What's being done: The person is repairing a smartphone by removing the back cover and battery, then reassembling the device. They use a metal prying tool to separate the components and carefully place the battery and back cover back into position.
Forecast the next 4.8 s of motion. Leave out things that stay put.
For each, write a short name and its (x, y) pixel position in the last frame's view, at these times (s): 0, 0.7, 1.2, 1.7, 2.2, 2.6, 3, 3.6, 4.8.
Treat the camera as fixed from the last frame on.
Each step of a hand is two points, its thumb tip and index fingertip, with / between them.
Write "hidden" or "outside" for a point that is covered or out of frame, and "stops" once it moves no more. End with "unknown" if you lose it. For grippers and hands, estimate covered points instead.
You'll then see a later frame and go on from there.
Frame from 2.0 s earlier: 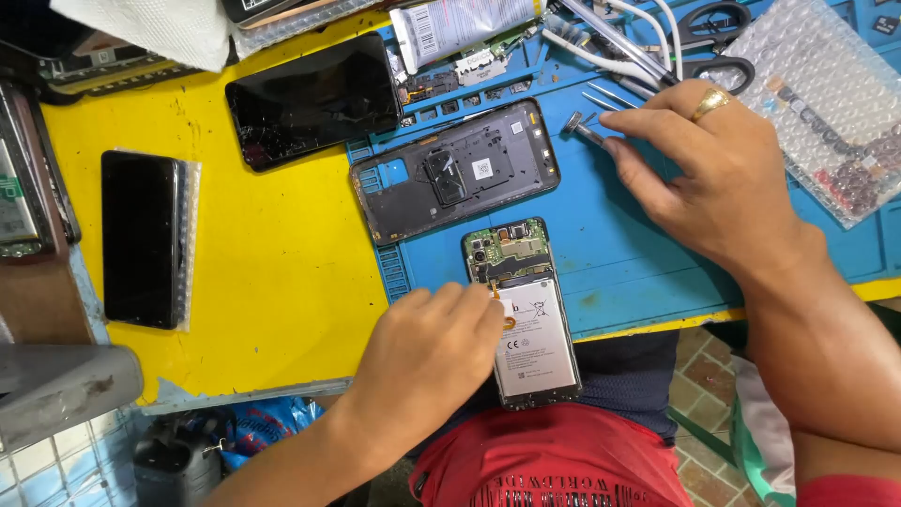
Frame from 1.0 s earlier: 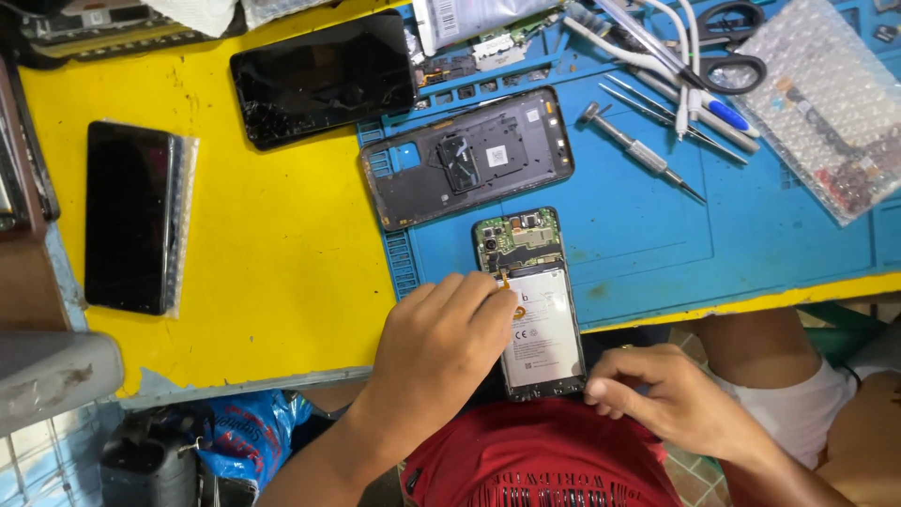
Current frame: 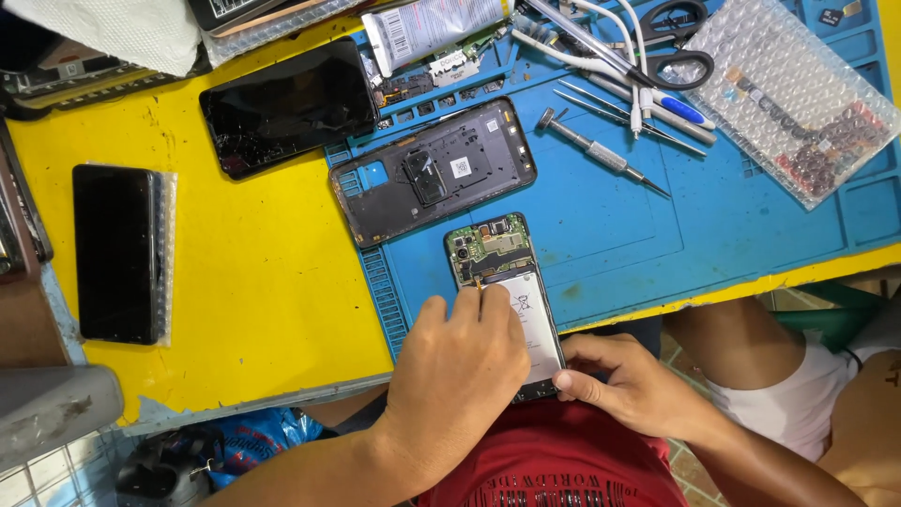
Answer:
opened phone body with battery: (512, 304) (515, 307) (505, 308) (505, 308) (505, 310) (506, 331) (596, 244) (588, 241) (470, 147)
dark phone back cover: (434, 172) (434, 172) (434, 172) (434, 172) (434, 172) (434, 172) (416, 179) (313, 235) (294, 221)
orange flex cable with white tab: hidden hidden (495, 315) (489, 263) (481, 207) (475, 159) (475, 159) (364, 211) (336, 200)
left hand: (478, 317)/(486, 351) (475, 298)/(488, 317) (481, 311)/(473, 307) (467, 321)/(459, 317) (413, 187)/(408, 191) (459, 157)/(444, 164) (428, 241)/(391, 156) (317, 287)/(283, 206) (472, 170)/(475, 161)
right hand: (555, 378)/(558, 390) (554, 378)/(560, 392) (552, 368)/(552, 386) (553, 367)/(553, 386) (548, 365)/(535, 384) (546, 392)/(527, 403) (617, 322)/(584, 309) (610, 317)/(576, 296) (510, 121)/(496, 100)

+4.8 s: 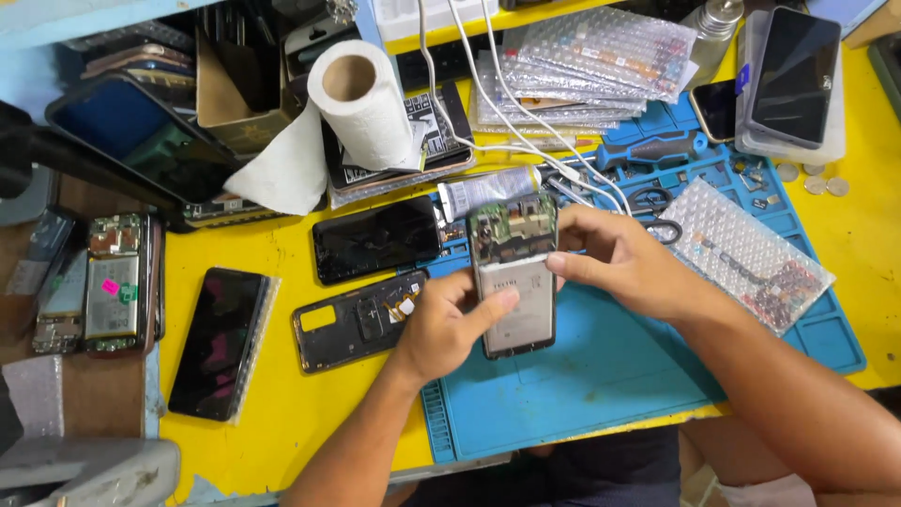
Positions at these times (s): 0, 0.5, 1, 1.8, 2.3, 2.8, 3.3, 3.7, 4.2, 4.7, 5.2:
opened phone body with battery: (514, 276) (537, 298) (535, 306) (536, 309) (536, 308) (537, 309) (554, 321) (552, 320) (526, 302) (529, 270) (527, 253)
left hand: (519, 292)/(519, 286) (534, 317)/(540, 304) (533, 321)/(536, 316) (535, 326)/(538, 319) (534, 325)/(537, 318) (534, 325)/(535, 320) (544, 344)/(513, 354) (545, 344)/(514, 357) (515, 314)/(517, 251) (531, 267)/(507, 278) (564, 267)/(547, 301)
right hand: (545, 262)/(535, 248) (563, 293)/(537, 271) (572, 293)/(538, 273) (570, 293)/(536, 275) (569, 295)/(537, 277) (568, 297)/(535, 273) (593, 273)/(568, 281) (589, 275)/(572, 281) (566, 279)/(542, 272) (571, 274)/(565, 276) (573, 278)/(562, 273)

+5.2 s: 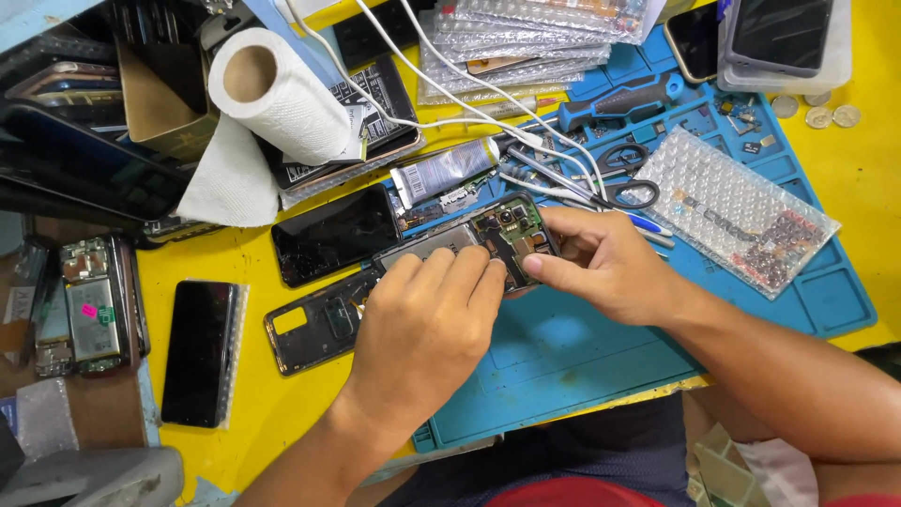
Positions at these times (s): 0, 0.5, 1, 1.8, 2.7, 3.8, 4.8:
opened phone body with battery: (467, 245) (469, 244) (469, 240) (472, 216) (483, 199) (538, 134) (542, 217)
silver precision screwdriver: hidden hidden hidden hidden hidden (567, 339) (550, 217)
left hand: (500, 261)/(487, 298) (498, 265)/(483, 303) (506, 253)/(494, 289) (493, 246)/(492, 244) (499, 243)/(500, 241) (548, 353)/(553, 326) (414, 179)/(450, 164)
right hand: (524, 266)/(515, 259) (523, 268)/(500, 249) (528, 258)/(526, 254) (525, 254)/(520, 206) (527, 266)/(532, 208) (608, 181)/(599, 149) (637, 163)/(601, 157)

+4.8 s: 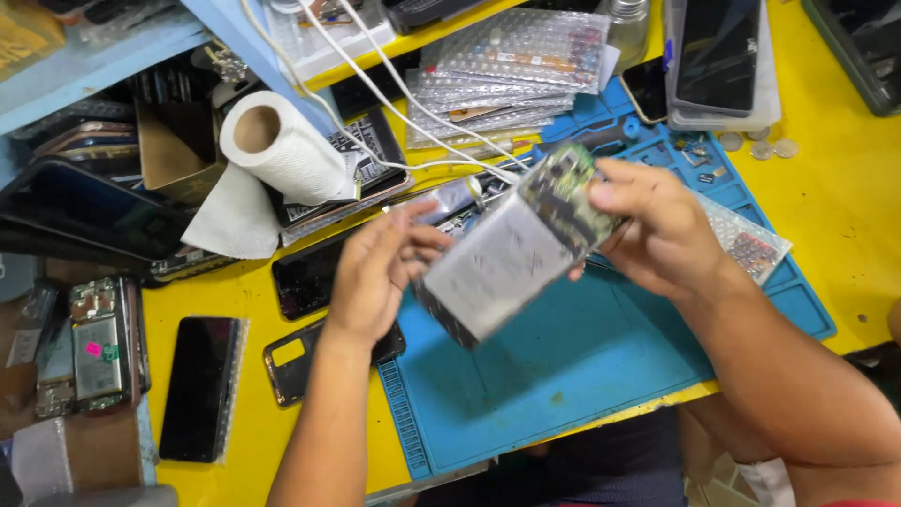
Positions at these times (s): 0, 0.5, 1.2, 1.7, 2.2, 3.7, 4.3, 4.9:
opened phone body with battery: (518, 245) (488, 291) (470, 259) (474, 261) (479, 253) (490, 236) (505, 304) (521, 360)
silver precision screwdriver: (531, 241) (522, 185) stops
left hand: (403, 216)/(435, 201) (461, 286)/(457, 250) (462, 261)/(460, 261) (458, 268)/(460, 263) (478, 263)/(476, 256) (489, 242)/(500, 237) (466, 315)/(470, 293) (451, 357)/(476, 349)
right hand: (597, 195)/(566, 191) (515, 267)/(497, 276) (497, 290)/(480, 268) (497, 295)/(480, 269) (493, 293)/(480, 264) (520, 266)/(504, 255) (519, 273)/(515, 288) (476, 333)/(467, 287)

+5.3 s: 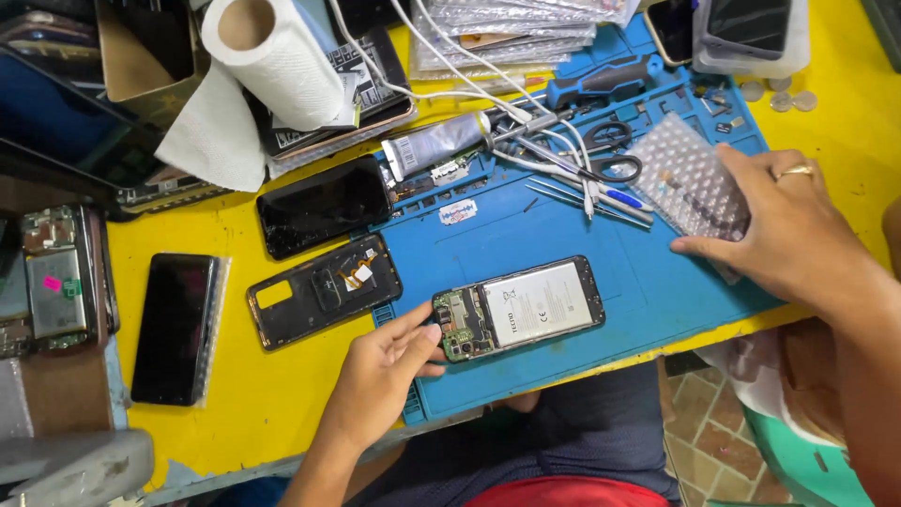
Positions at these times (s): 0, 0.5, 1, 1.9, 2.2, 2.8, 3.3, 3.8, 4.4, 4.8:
replacement phone screen: (693, 190) (704, 173) (477, 198) (589, 286) (562, 333) (619, 274) (603, 268) (586, 251) stops
bubble wrap sleeve: (690, 186) (705, 168) (618, 138) (708, 22) stops
left hand: (434, 333)/(429, 302) (417, 250)/(451, 238) (406, 228)/(418, 206) (497, 284)/(526, 266) (490, 304)/(522, 273) (462, 323)/(477, 311) (464, 324)/(476, 298) (463, 322)/(469, 294) (461, 336)/(465, 321) (460, 336)/(470, 321)
right hand: (677, 252)/(724, 143) (733, 237)/(736, 102) (647, 202)/(562, 80) (555, 366)/(532, 203) (573, 368)/(525, 241) (646, 314)/(601, 235) (634, 309)/(581, 250) (538, 327)/(516, 287) (499, 315)/(473, 304) (498, 317)/(467, 308)

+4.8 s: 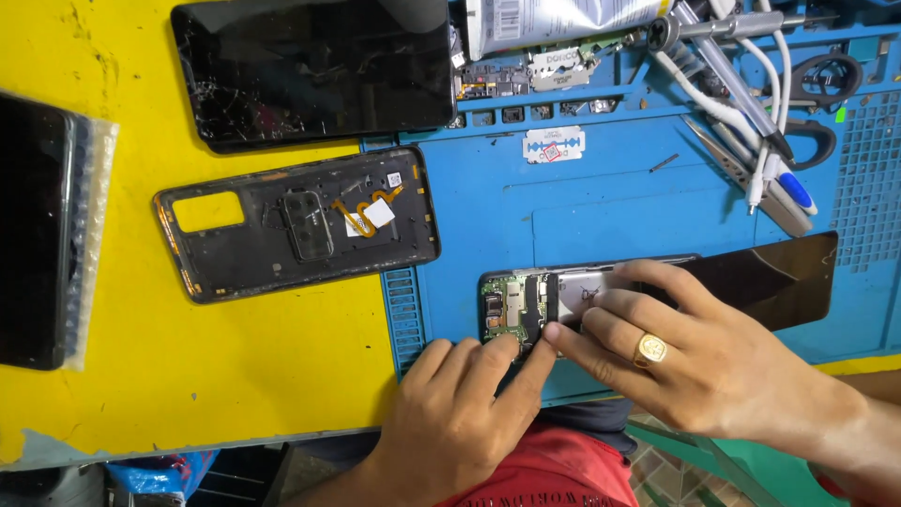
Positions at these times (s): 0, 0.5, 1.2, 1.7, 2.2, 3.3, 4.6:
opened phone body with battery: (570, 303) (570, 303) (570, 303) (570, 303) (570, 303) (545, 301) (555, 298)
replacement phone screen: (746, 289) (746, 289) (746, 289) (746, 289) (746, 289) (748, 328) (767, 316)
left hand: (537, 364)/(551, 341) (531, 372)/(552, 353) (514, 378)/(531, 359) (514, 377)/(531, 358) (517, 376)/(534, 358) (529, 381)/(561, 292) (546, 294)/(532, 279)
right hand: (597, 347)/(554, 324) (586, 352)/(561, 327) (587, 356)/(555, 326) (586, 361)/(554, 328) (574, 377)/(552, 331) (669, 382)/(692, 273) (783, 127)/(792, 116)

